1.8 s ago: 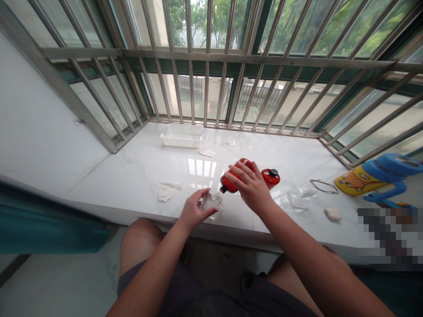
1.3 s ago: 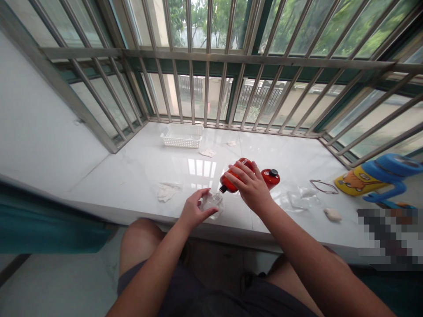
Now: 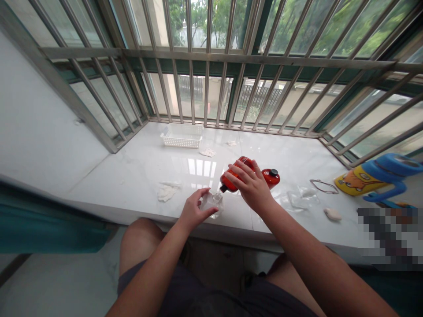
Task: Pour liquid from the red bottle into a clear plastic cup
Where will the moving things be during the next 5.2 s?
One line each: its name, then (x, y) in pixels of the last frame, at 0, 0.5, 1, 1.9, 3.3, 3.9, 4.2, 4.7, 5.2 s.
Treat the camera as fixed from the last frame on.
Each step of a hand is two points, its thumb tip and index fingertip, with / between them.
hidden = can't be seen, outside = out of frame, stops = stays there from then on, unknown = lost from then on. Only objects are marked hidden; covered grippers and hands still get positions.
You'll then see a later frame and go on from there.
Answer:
red bottle: (237, 173) (237, 174) (237, 173) (236, 173) (234, 171) (233, 170) (232, 171) stops
right hand: (240, 181)/(225, 174) (239, 181)/(224, 175) (239, 181)/(224, 175) (239, 180)/(224, 175) (237, 179)/(221, 176) (235, 179)/(219, 176) (235, 179)/(219, 176) (235, 178)/(218, 176) (231, 178)/(215, 177)

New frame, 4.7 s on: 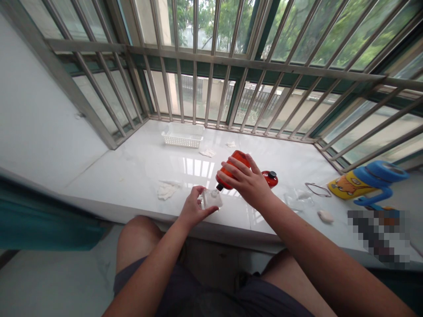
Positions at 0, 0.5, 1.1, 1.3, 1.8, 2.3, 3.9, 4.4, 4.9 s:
red bottle: (233, 170) (231, 169) (229, 168) (229, 168) (229, 168) (228, 177) (233, 185) stops
white spray pump with tube: (171, 182) (171, 182) (171, 182) (171, 182) (171, 182) (171, 182) (171, 182) (183, 184) (199, 187)
right hand: (236, 178)/(220, 176) (233, 178)/(218, 176) (231, 177)/(216, 176) (231, 176)/(216, 175) (228, 178)/(215, 176) (230, 184)/(215, 179) (204, 201)/(200, 197) (167, 185)/(171, 182) (199, 191)/(198, 184)

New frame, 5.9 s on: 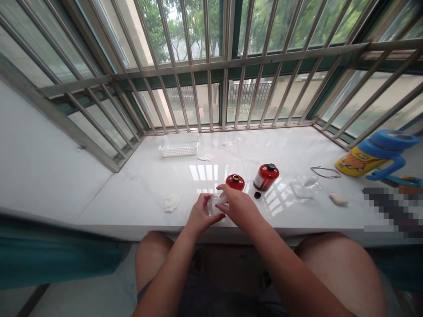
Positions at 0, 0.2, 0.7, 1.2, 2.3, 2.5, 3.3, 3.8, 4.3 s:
right hand: (220, 205)/(218, 190) (220, 209)/(224, 192) (224, 209)/(228, 197) (224, 206)/(229, 197) (221, 209)/(234, 197) (222, 214)/(234, 198) (224, 215)/(235, 202) (223, 206)/(233, 204) (227, 206)/(236, 200)

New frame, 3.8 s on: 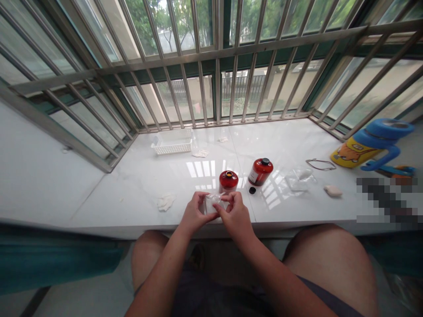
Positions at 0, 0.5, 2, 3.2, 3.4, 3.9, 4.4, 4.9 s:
red bottle: (228, 182) (228, 182) (240, 186) (241, 186) (242, 185) (241, 185) (241, 187) (250, 186)
small clear square container: (211, 203) (208, 203) (200, 193) stops
black bottle cap: (252, 190) (252, 190) (243, 177) (241, 180) (242, 179) (241, 180) (242, 180) (252, 178)
white spray pump with tube: (216, 200) (216, 200) (198, 187) stops
left hand: (218, 213)/(208, 197) (216, 208)/(206, 194) (250, 191)/(236, 174) (249, 193)/(238, 175) (249, 193)/(237, 176) (249, 193)/(238, 176) (245, 190)/(235, 176) (259, 207)/(242, 182)
right hand: (216, 204)/(227, 200) (221, 204)/(230, 197) (246, 182)/(241, 173) (245, 187)/(243, 170) (245, 184)/(245, 167) (245, 183)/(240, 169) (242, 182)/(244, 176) (248, 180)/(251, 171)

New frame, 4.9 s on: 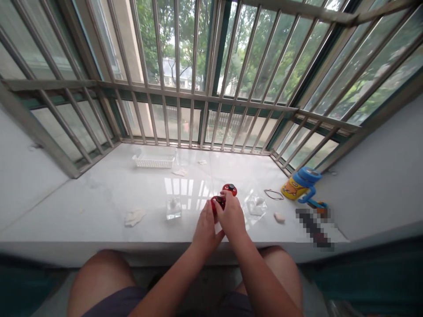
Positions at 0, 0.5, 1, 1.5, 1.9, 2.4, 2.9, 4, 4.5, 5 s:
red bottle: (217, 207) (236, 216) (272, 216) (244, 199) (227, 191) (206, 191) (262, 204) (264, 197) (264, 207) (262, 201)
red bottle: (229, 190) (229, 190) (229, 190) (229, 190) (213, 189) (190, 182) stops
small clear square container: (174, 209) (174, 209) (176, 204) (177, 209) (178, 208) (178, 208) (177, 209) (179, 208) (222, 198) (240, 182)
black bottle cap: (219, 200) (240, 209) (280, 209) (249, 192) (231, 185) (209, 184) (270, 198) (271, 190) (271, 201) (269, 194)
white spray pump with tube: (173, 203) (173, 203) (176, 199) (178, 204) (178, 204) (179, 204) (177, 204) (180, 203) (223, 194) (241, 178)
left hand: (223, 228)/(211, 203) (184, 211)/(163, 194) (185, 205)/(178, 197) (184, 209)/(179, 201) (184, 209)/(179, 200) (184, 210)/(180, 200) (184, 209)/(180, 200) (186, 209)/(182, 201) (229, 205)/(226, 194) (250, 187)/(242, 179)
right hand: (216, 201)/(220, 194) (232, 213)/(238, 205) (269, 207)/(279, 205) (242, 193)/(250, 189) (225, 186)/(232, 182) (202, 188)/(209, 182) (260, 195)/(272, 194) (261, 190)/(271, 187) (262, 200)/(272, 196) (258, 194)/(269, 190)

